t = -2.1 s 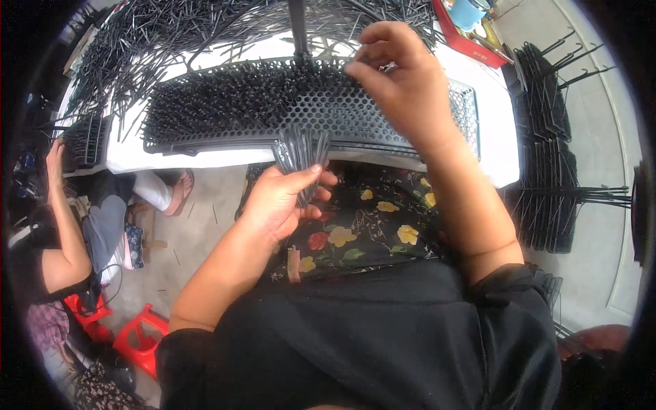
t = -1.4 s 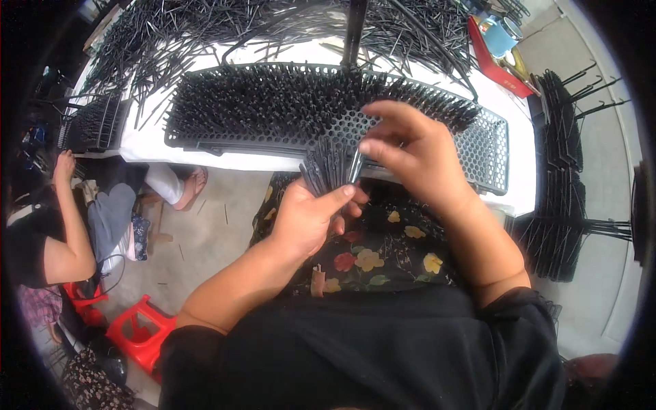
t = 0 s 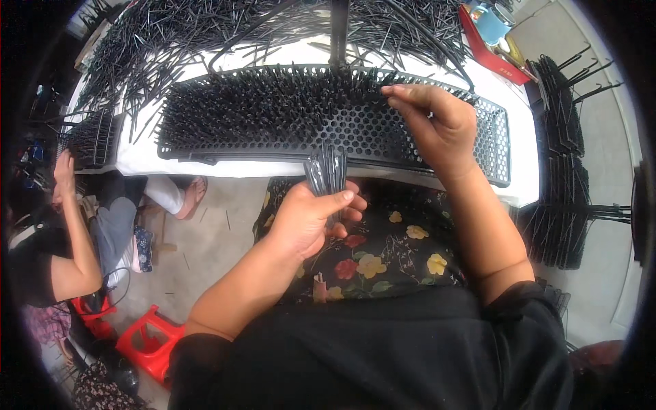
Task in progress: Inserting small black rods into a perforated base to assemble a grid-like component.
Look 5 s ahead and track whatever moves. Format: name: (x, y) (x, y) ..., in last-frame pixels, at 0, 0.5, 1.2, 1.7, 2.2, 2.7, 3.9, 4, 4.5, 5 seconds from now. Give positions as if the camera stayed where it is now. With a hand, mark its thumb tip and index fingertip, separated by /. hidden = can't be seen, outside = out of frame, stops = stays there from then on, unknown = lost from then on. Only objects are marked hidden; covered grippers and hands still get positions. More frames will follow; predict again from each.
bundle of black rods: (327, 174) (324, 173) (323, 171) (325, 173) (335, 160) (345, 163) (340, 170) (345, 175) (342, 166) (340, 168)
small bunch of black rods: hidden hidden hidden hidden hidden hidden (369, 172) (374, 169) (414, 120) (446, 106)
left hand: (350, 193)/(351, 190) (348, 188)/(351, 182) (347, 184)/(352, 177) (350, 188)/(354, 174) (358, 179)/(361, 167) (365, 182)/(366, 170) (364, 186)/(366, 179) (370, 190)/(373, 180) (364, 187)/(366, 180) (361, 187)/(364, 184)
right hand: (400, 100)/(400, 91) (371, 100)/(368, 92) (358, 168)/(360, 137) (358, 173)/(355, 147) (368, 160)/(363, 138) (383, 161)/(381, 138) (375, 160)/(373, 135) (375, 163)/(373, 146) (441, 109)/(443, 101) (458, 104)/(463, 103)

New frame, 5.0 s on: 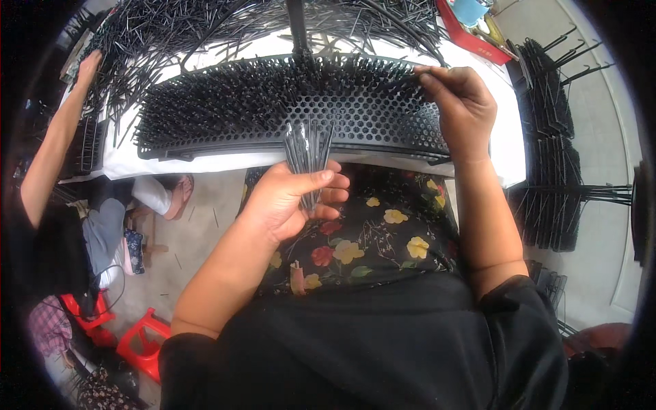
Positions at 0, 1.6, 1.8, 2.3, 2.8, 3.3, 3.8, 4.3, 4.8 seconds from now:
bundle of black rods: (308, 154) (303, 153) (306, 150) (320, 150) (323, 156) (323, 159) (321, 158) (334, 164) (327, 154)
small bunch of black rods: hidden hidden hidden (394, 101) (416, 89) (410, 86) hidden hidden hidden
small bunch of black rods: hidden hidden hidden hidden hidden hidden hidden (365, 149) (426, 89)
left hand: (329, 171)/(334, 168) (321, 164)/(326, 162) (325, 163)/(328, 162) (341, 162)/(347, 161) (334, 165)/(351, 161) (335, 167)/(354, 164) (343, 174)/(348, 169) (358, 176)/(363, 167) (343, 168)/(351, 165)
right hand: (424, 80)/(430, 78) (386, 87)/(385, 78) (396, 95)/(394, 79) (425, 86)/(425, 70) (437, 84)/(435, 71) (432, 85)/(429, 75) (404, 87)/(397, 73) (372, 149)/(370, 126) (447, 90)/(454, 79)

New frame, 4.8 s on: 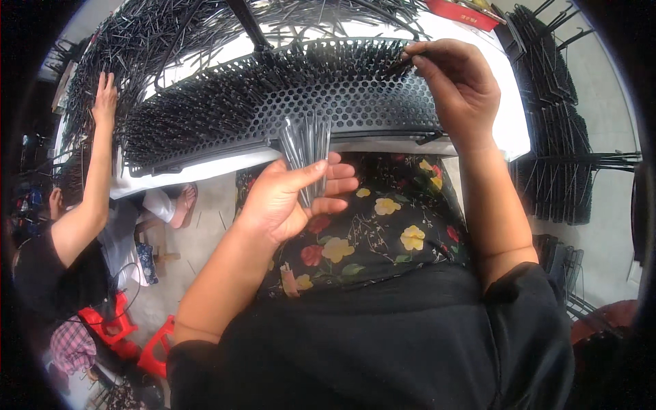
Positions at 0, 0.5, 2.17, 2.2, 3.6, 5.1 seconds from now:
bundle of black rods: (305, 149) (309, 150) (300, 150) (300, 150) (272, 156) (271, 158)
left hand: (322, 161)/(334, 156) (320, 161)/(338, 152) (314, 155)/(325, 155) (314, 155)/(325, 155) (287, 164)/(297, 160) (282, 162)/(302, 151)
right hand: (421, 61)/(426, 49) (410, 67)/(413, 55) (433, 67)/(444, 53) (434, 65)/(445, 52) (304, 71)/(305, 55) (312, 72)/(310, 63)

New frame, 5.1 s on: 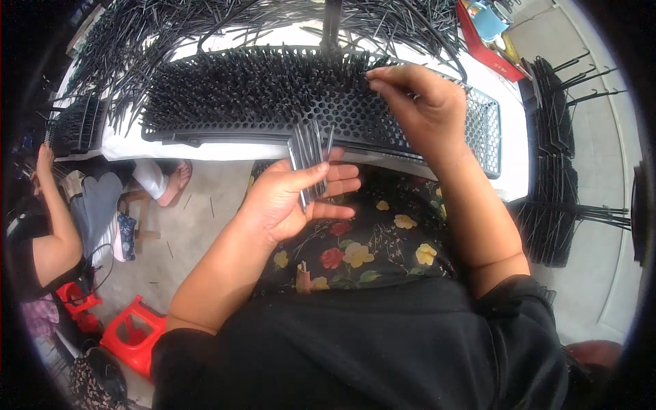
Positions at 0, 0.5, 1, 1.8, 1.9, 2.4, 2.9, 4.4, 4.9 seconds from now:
bundle of black rods: (310, 155) (308, 153) (321, 153) (324, 154) (322, 153) (326, 155) (322, 154) (332, 155) (346, 166)
small bunch of black rods: hidden hidden hidden hidden hidden hidden hidden (341, 152) (383, 148)
left hand: (324, 161)/(339, 155) (325, 163)/(334, 156) (333, 159)/(344, 158) (336, 161)/(345, 159) (333, 161)/(343, 161) (337, 160)/(353, 157) (336, 160)/(344, 160) (341, 166)/(348, 165) (365, 172)/(373, 173)
right hand: (379, 84)/(380, 75) (360, 109)/(361, 89) (400, 80)/(404, 69) (423, 89)/(430, 72) (424, 90)/(431, 74) (403, 87)/(405, 69) (394, 85)/(389, 67) (412, 96)/(411, 83) (404, 131)/(402, 114)

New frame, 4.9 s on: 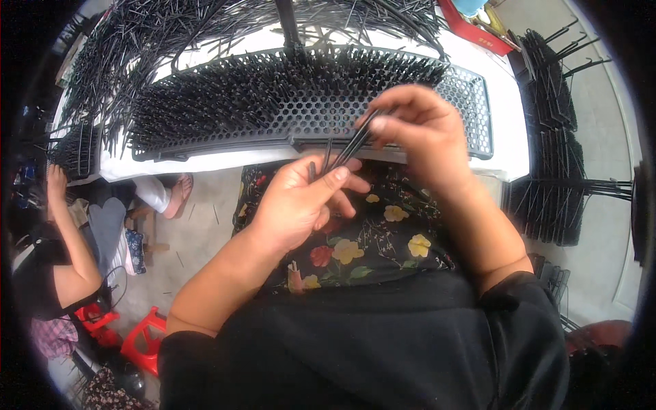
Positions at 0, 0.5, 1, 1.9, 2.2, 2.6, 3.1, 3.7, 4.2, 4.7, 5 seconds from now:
bundle of black rods: (323, 164) (316, 172) (324, 171) (329, 175) (335, 173) (336, 180) (337, 183) (339, 180) (335, 183) (338, 188) (349, 178)
small bunch of black rods: (355, 141) (415, 85) hidden hidden hidden hidden hidden hidden hidden hidden hidden
small bunch of black rods: hidden hidden (365, 163) (383, 72) hidden hidden hidden hidden hidden hidden hidden
left hand: (342, 167)/(352, 167) (340, 179)/(345, 176) (340, 172)/(352, 172) (341, 179)/(352, 172) (345, 178)/(358, 175) (348, 180)/(362, 176) (351, 197)/(353, 184) (351, 194)/(354, 183) (350, 190)/(361, 187) (353, 191)/(361, 192) (350, 196)/(366, 203)
right hand: (375, 121)/(371, 103) (433, 85)/(436, 70) (380, 131)/(378, 114) (397, 78)/(392, 64) (394, 92)/(387, 75) (362, 165)/(357, 152) (459, 81)/(467, 71) (427, 90)/(431, 79) (358, 178)/(353, 161) (346, 179)/(343, 174) (358, 177)/(349, 151)

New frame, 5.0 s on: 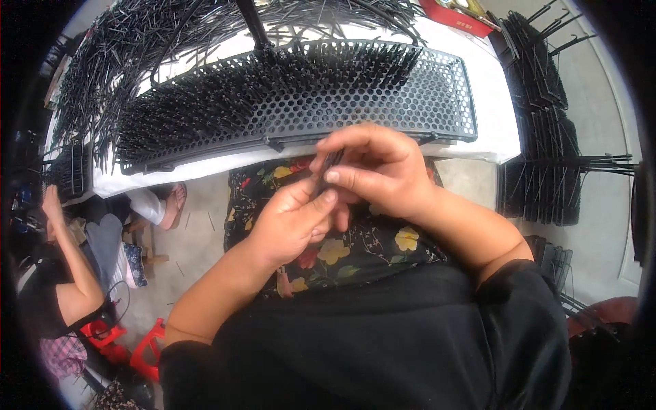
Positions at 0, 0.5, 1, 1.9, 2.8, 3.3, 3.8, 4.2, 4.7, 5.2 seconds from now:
bundle of black rods: (328, 172) (414, 77) (410, 73) (401, 72) hidden hidden hidden hidden hidden hidden
left hand: (331, 190)/(349, 197) (346, 211)/(347, 180) (344, 211)/(344, 178) (344, 210)/(343, 179) (341, 204)/(342, 180) (338, 202)/(338, 180) (335, 197)/(336, 178) (330, 190)/(330, 171) (275, 195)/(270, 186) (280, 201)/(268, 183)
right hand: (335, 170)/(324, 145) (434, 70)/(440, 48) (431, 73)/(432, 50) (419, 72)/(416, 50) (412, 68)/(406, 54) (403, 74)/(394, 61) (258, 78)/(253, 66) (264, 90)/(252, 79) outside (311, 58)/(282, 2)

